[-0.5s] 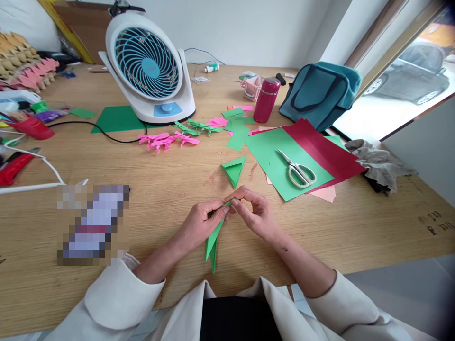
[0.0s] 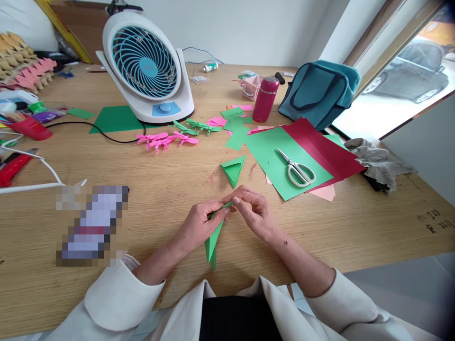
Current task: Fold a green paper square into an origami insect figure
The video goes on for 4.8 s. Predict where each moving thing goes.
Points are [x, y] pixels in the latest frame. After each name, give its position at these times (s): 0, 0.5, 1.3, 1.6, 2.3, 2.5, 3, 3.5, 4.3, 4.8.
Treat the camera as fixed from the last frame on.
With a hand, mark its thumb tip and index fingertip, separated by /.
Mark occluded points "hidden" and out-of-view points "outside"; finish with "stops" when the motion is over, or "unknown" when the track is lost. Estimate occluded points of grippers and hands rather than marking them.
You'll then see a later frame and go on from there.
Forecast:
green origami paper with long pointed folds: [215, 232] [221, 219] [228, 210] [227, 210] [223, 204] [223, 204] [223, 204] [228, 216] stops
left hand: [231, 210]/[229, 222] [227, 205]/[233, 205] [227, 202]/[231, 189] [228, 204]/[232, 193] [221, 202]/[221, 204] [219, 199]/[220, 205] [217, 199]/[218, 205] [222, 205]/[223, 205] [223, 207]/[224, 210] [221, 207]/[223, 214]
right hand: [233, 199]/[224, 206] [233, 198]/[230, 199] [240, 197]/[234, 194] [236, 206]/[227, 201] [226, 216]/[221, 216] [226, 215]/[222, 219] [228, 211]/[220, 207] [227, 203]/[228, 206] [228, 205]/[230, 208] [231, 204]/[233, 210]

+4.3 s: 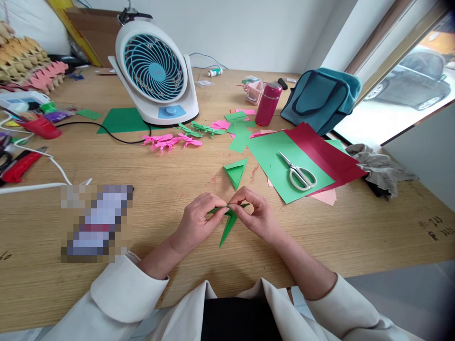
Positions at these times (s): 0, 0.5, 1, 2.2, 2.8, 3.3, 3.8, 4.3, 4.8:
green origami paper with long pointed folds: [231, 217] [233, 217] [236, 210] [244, 206] [235, 187] [228, 198] [222, 209] [217, 205] [216, 209]
left hand: [226, 208]/[227, 211] [224, 208]/[225, 215] [219, 204]/[221, 211] [224, 205]/[224, 213] [228, 201]/[225, 207] [224, 198]/[220, 203] [223, 198]/[216, 208] [216, 192]/[207, 202] [218, 194]/[212, 189]
right hand: [231, 206]/[232, 209] [234, 205]/[236, 211] [237, 199]/[241, 204] [242, 195]/[243, 195] [234, 194]/[235, 205] [224, 212]/[233, 220] [219, 220]/[235, 225] [218, 229]/[235, 233] [229, 207]/[220, 197]

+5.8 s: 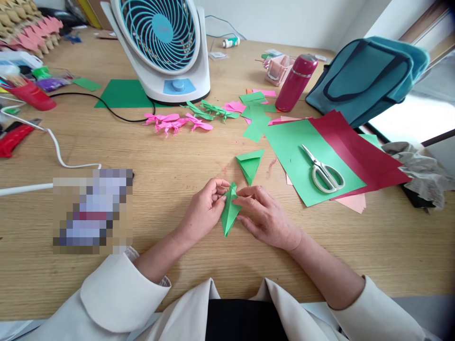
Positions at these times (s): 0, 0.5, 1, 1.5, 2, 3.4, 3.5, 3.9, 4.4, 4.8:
green origami paper with long pointed folds: [230, 210] [232, 215] [235, 217] [235, 216] [234, 215] [236, 213] [236, 213] [236, 215] [234, 219] [233, 213]
left hand: [224, 199]/[230, 188] [227, 202]/[234, 201] [227, 207]/[237, 209] [232, 206]/[232, 210] [230, 206]/[235, 208] [224, 221]/[237, 212] [226, 221]/[237, 212] [236, 214]/[234, 212] [230, 208]/[234, 205] [224, 219]/[234, 208]
right hand: [240, 216]/[232, 205] [240, 211]/[236, 209] [244, 209]/[245, 214] [243, 204]/[239, 200] [241, 202]/[239, 206] [251, 219]/[238, 210] [251, 219]/[239, 209] [250, 218]/[240, 210] [245, 219]/[234, 209] [247, 217]/[236, 212]

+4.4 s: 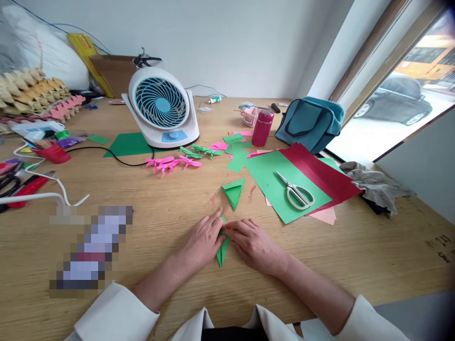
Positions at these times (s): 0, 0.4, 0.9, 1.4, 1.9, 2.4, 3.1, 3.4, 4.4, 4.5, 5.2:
left hand: [220, 234]/[224, 230] [214, 245]/[222, 233] [214, 235]/[221, 234] [213, 230]/[212, 227] [210, 234]/[221, 232] [205, 243]/[225, 232] [216, 262]/[224, 228] [218, 260]/[225, 228] [227, 255]/[227, 217] [227, 254]/[227, 216] [222, 238]/[227, 215]

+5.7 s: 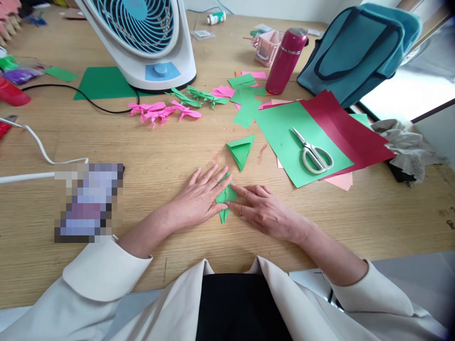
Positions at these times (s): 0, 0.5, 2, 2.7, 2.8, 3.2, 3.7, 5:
green origami paper with long pointed folds: [226, 197] [226, 199] [224, 202] [223, 218] [223, 216] [228, 208] [234, 206] [232, 213]
left hand: [226, 205]/[233, 177] [224, 218]/[233, 177] [221, 188]/[222, 194] [229, 201]/[232, 206] [229, 202]/[233, 206] [227, 205]/[230, 206] [230, 215]/[229, 213] [236, 223]/[231, 210]
right hand: [242, 217]/[225, 204] [243, 226]/[225, 217] [244, 206]/[236, 202] [241, 216]/[235, 222] [239, 218]/[234, 222] [237, 211]/[239, 216] [235, 213]/[235, 212] [236, 216]/[235, 212]

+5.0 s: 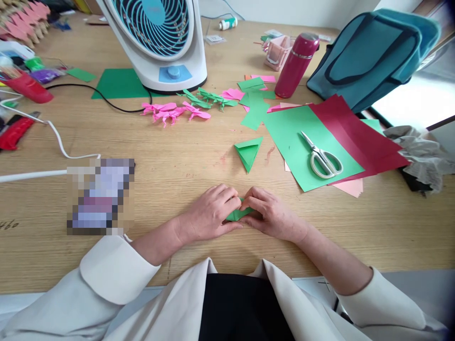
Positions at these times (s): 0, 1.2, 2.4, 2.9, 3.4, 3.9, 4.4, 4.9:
green origami paper with long pointed folds: [238, 213] [236, 212] [239, 207] [238, 206] [236, 206] [236, 205] [235, 201] [235, 201]
left hand: [242, 224]/[236, 211] [237, 220]/[236, 211] [233, 218]/[235, 214] [231, 218]/[235, 218] stops

